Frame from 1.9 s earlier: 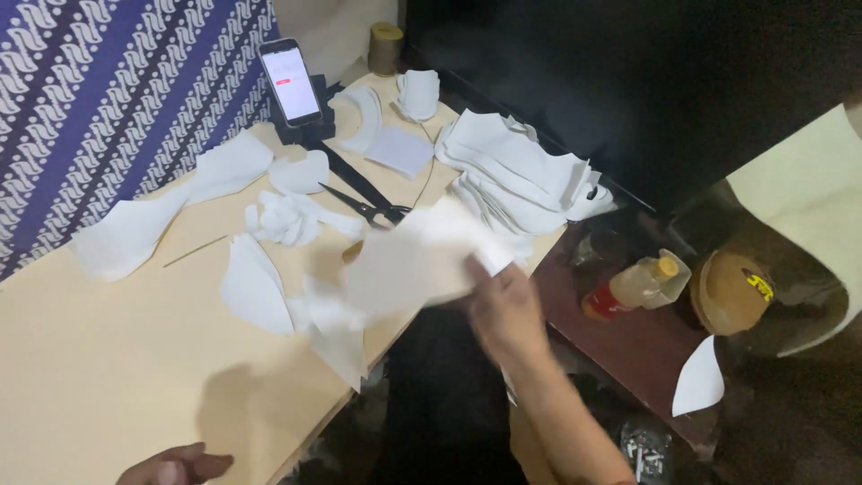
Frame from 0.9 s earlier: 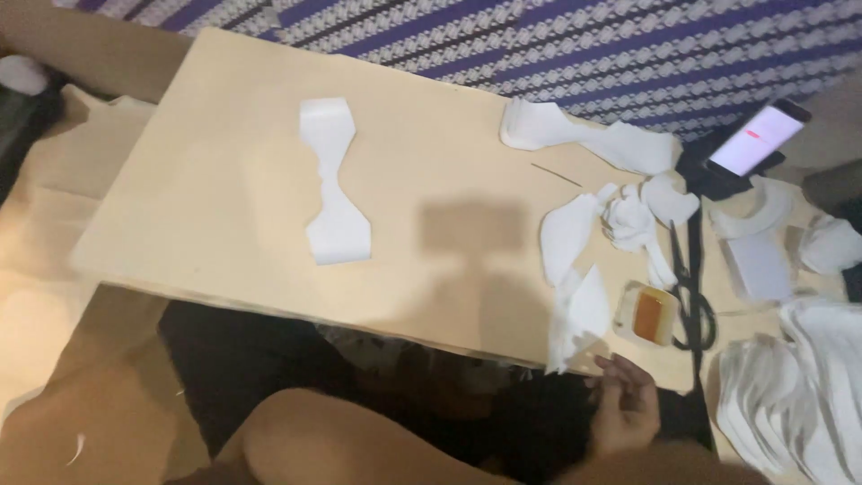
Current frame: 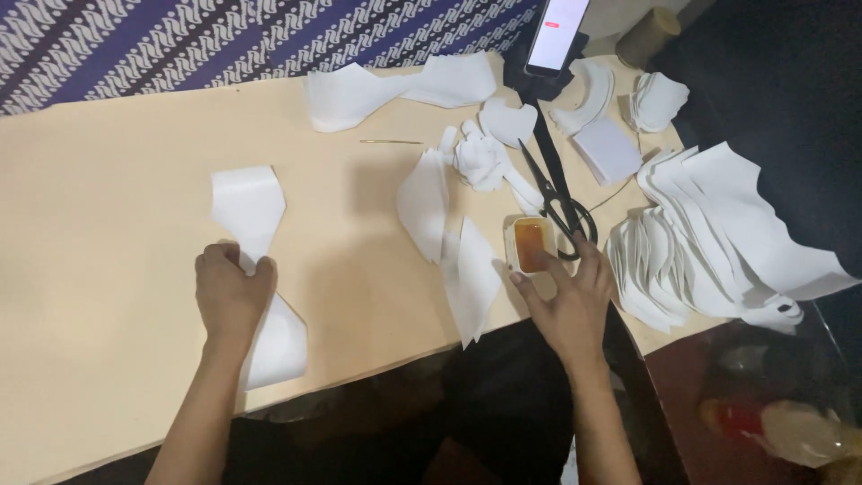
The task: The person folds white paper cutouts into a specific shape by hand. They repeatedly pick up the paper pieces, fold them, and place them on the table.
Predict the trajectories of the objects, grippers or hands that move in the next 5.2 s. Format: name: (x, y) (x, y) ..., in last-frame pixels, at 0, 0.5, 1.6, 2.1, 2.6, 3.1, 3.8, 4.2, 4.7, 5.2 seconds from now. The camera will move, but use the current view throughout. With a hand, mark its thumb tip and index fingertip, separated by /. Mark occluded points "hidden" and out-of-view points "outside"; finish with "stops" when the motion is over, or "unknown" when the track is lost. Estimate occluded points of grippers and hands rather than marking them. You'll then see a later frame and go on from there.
stack of leaf-shaped white cutouts: (471, 280) (471, 280) (472, 281) (459, 288) (458, 355) (450, 364) (450, 359) (434, 359) (445, 374) (415, 332)
left hand: (263, 265)/(231, 254) (263, 253)/(249, 250) (460, 292)/(435, 284) (491, 306)/(478, 299) (452, 375)/(461, 333) (446, 386)/(444, 330) (450, 375)/(445, 350) (423, 365)/(432, 329) (427, 341)/(420, 324) (398, 308)/(394, 285)
right hand: (513, 276)/(539, 258) (521, 266)/(549, 244) (474, 303)/(500, 291) (459, 340)/(467, 315) (489, 363)/(503, 356) (481, 385)/(494, 358) (475, 361)/(475, 330) (439, 366)/(442, 328) (471, 348)/(461, 329) (512, 271)/(526, 247)

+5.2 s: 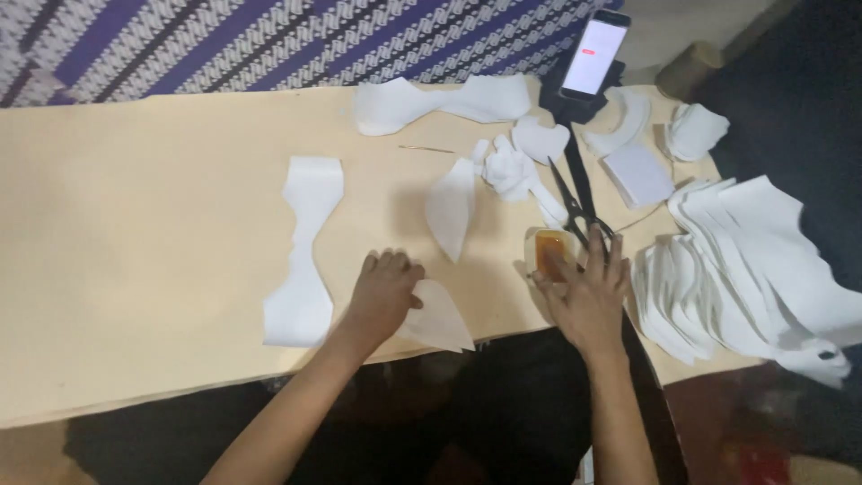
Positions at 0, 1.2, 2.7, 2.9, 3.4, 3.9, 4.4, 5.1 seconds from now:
single leaf-shaped white cutout: hidden (388, 354) (418, 412) (416, 399) (400, 409) (393, 405) (391, 400) (388, 356)
left hand: (419, 301)/(418, 279) (381, 330)/(411, 310) (405, 368)/(411, 368) (402, 363)/(407, 362) (412, 392)/(425, 385) (402, 381)/(415, 374) (395, 370)/(408, 362) (389, 356)/(391, 329)
right hand: (533, 276)/(550, 257) (552, 322)/(542, 308) (475, 459)/(433, 431) (452, 444)/(455, 412) (463, 465)/(434, 411) (479, 444)/(442, 416) (491, 446)/(436, 433) (548, 271)/(545, 261)

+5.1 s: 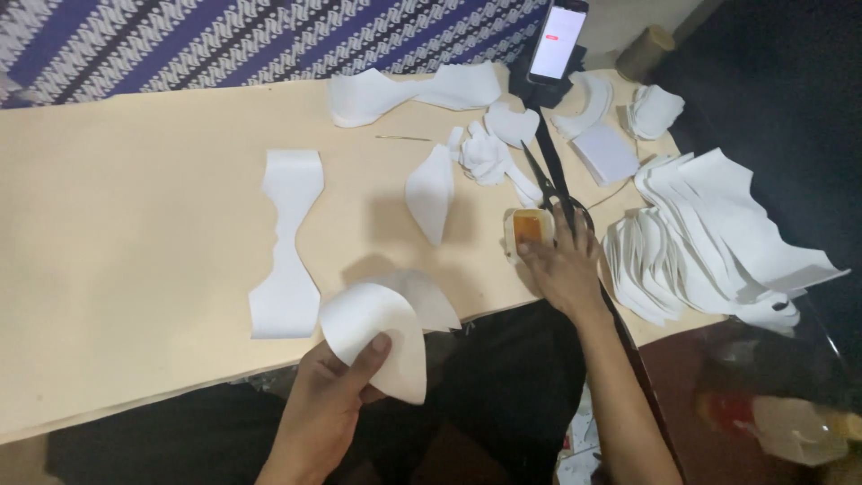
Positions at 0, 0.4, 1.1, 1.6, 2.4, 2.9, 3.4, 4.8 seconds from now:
single leaf-shaped white cutout: (377, 334) (401, 343) (395, 348) (400, 347) (375, 315) (396, 306) (422, 338) (406, 320)
left hand: (379, 332)/(379, 309) (413, 357)/(419, 337) (410, 358)/(418, 338) (414, 369)/(419, 329) (393, 337)/(377, 308) (413, 333)/(412, 305) (437, 363)/(442, 336) (414, 343)/(412, 302)
right hand: (524, 247)/(521, 239) (541, 329)/(510, 302) (499, 417)/(436, 376) (469, 411)/(436, 359) (515, 245)/(535, 214) (536, 277)/(541, 275) (494, 385)/(460, 348) (501, 438)/(473, 391)

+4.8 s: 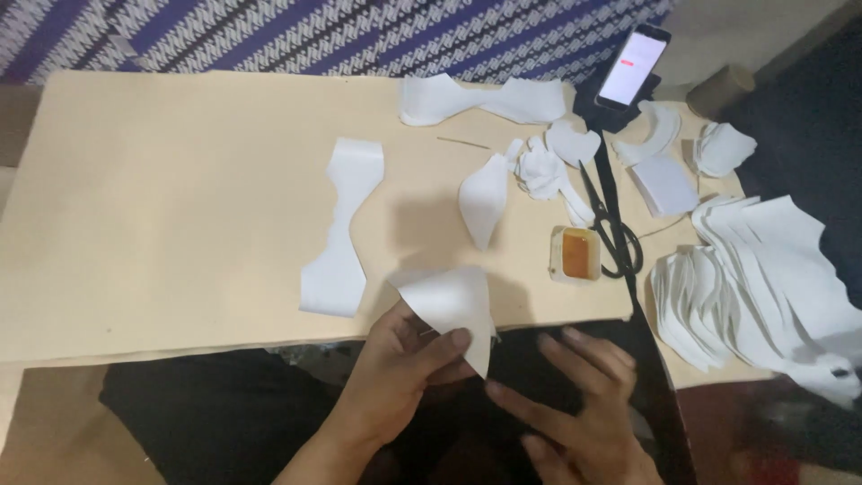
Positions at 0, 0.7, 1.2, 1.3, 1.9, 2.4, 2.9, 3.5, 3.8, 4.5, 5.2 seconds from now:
hourglass-shaped white cutout: (339, 226) (337, 223) (339, 223) (341, 225) (384, 306) (414, 339) (415, 353) (415, 353) (415, 352) (425, 346) (431, 347)
single leaf-shaped white cutout: (451, 307) (561, 302) (499, 296) (499, 297) (494, 315) (485, 361) (490, 370) (492, 374) (490, 375) (477, 394) (465, 412)
left hand: (458, 329)/(457, 292) (359, 255)/(361, 244) (327, 229)/(327, 221) (334, 223)/(331, 218) (375, 307)/(394, 296) (402, 370)/(434, 353) (405, 379)/(437, 363) (425, 399)/(439, 365) (428, 395)/(434, 370) (420, 396)/(422, 379) (418, 403)/(409, 390)
right hand: (536, 434)/(511, 385) (558, 292)/(546, 266) (493, 291)/(506, 272) (492, 292)/(506, 271) (484, 310)/(498, 280) (469, 359)/(493, 334) (469, 367)/(494, 343) (470, 375)/(497, 352) (464, 385)/(494, 368) (457, 392)/(485, 349) (459, 405)/(505, 383)

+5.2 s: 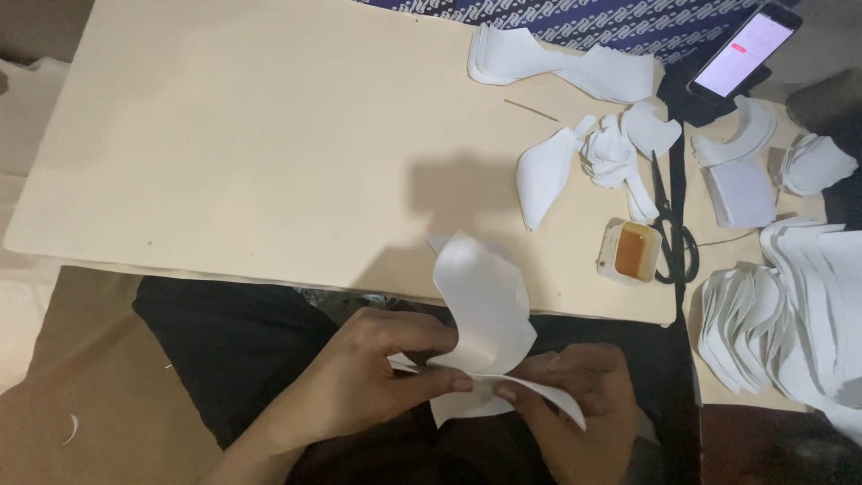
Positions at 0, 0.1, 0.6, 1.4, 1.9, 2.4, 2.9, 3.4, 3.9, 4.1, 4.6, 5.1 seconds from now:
hourglass-shaped white cutout: (485, 323) (486, 321) (495, 301) (471, 323) (464, 301) (483, 267) (458, 364) (467, 370) (474, 375) (478, 376) (473, 364) (471, 347)
single leaf-shaped white cutout: (505, 393) (502, 390) (482, 389) (474, 391) (471, 365) (497, 370) (494, 305) (499, 301) (506, 300) (506, 297) (482, 287) (466, 276)
left hand: (470, 380)/(461, 363) (474, 390)/(461, 364) (487, 379)/(470, 367) (485, 373)/(474, 380) (481, 361)/(465, 361) (481, 336)/(455, 353) (475, 310)/(460, 333) (469, 306)/(461, 324) (478, 292)/(457, 320) (498, 319)/(481, 298) (486, 308)/(465, 267) (477, 305)/(467, 281)
right hand: (499, 385)/(552, 373) (503, 381)/(557, 374) (507, 381)/(561, 375) (501, 368)/(541, 357) (516, 336)/(540, 302) (574, 275)/(569, 251) (487, 305)/(523, 235) (493, 315)/(534, 243) (498, 316)/(545, 256) (502, 316)/(556, 254) (506, 326)/(535, 271) (502, 314)/(541, 277)

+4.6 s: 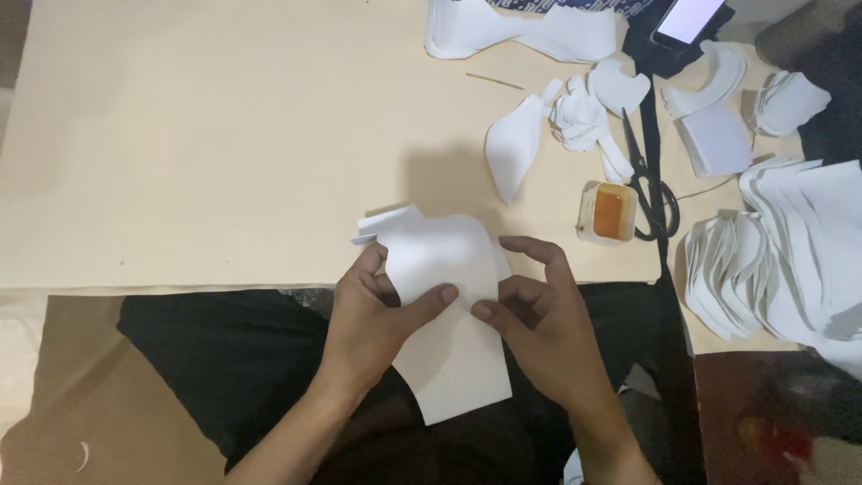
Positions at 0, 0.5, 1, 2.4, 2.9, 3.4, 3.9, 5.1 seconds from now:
hourglass-shaped white cutout: (447, 344) (446, 328) (447, 336) (482, 369) (493, 362) (522, 357) (512, 355) (528, 314)
single leaf-shaped white cutout: (448, 267) (433, 258) (437, 275) (488, 321) (496, 293) (525, 292) (506, 288) (506, 385)
left hand: (452, 287)/(430, 249) (445, 286)/(435, 263) (445, 290)/(447, 267) (481, 319)/(494, 313) (492, 291)/(494, 284) (545, 327)/(521, 286) (513, 310)/(500, 279) (495, 374)/(476, 379)
right hand: (477, 302)/(502, 245) (473, 291)/(510, 249) (470, 312)/(502, 260) (506, 361)/(539, 304) (558, 337)/(578, 296) (553, 340)/(575, 298) (581, 339)/(582, 301) (539, 348)/(570, 311)

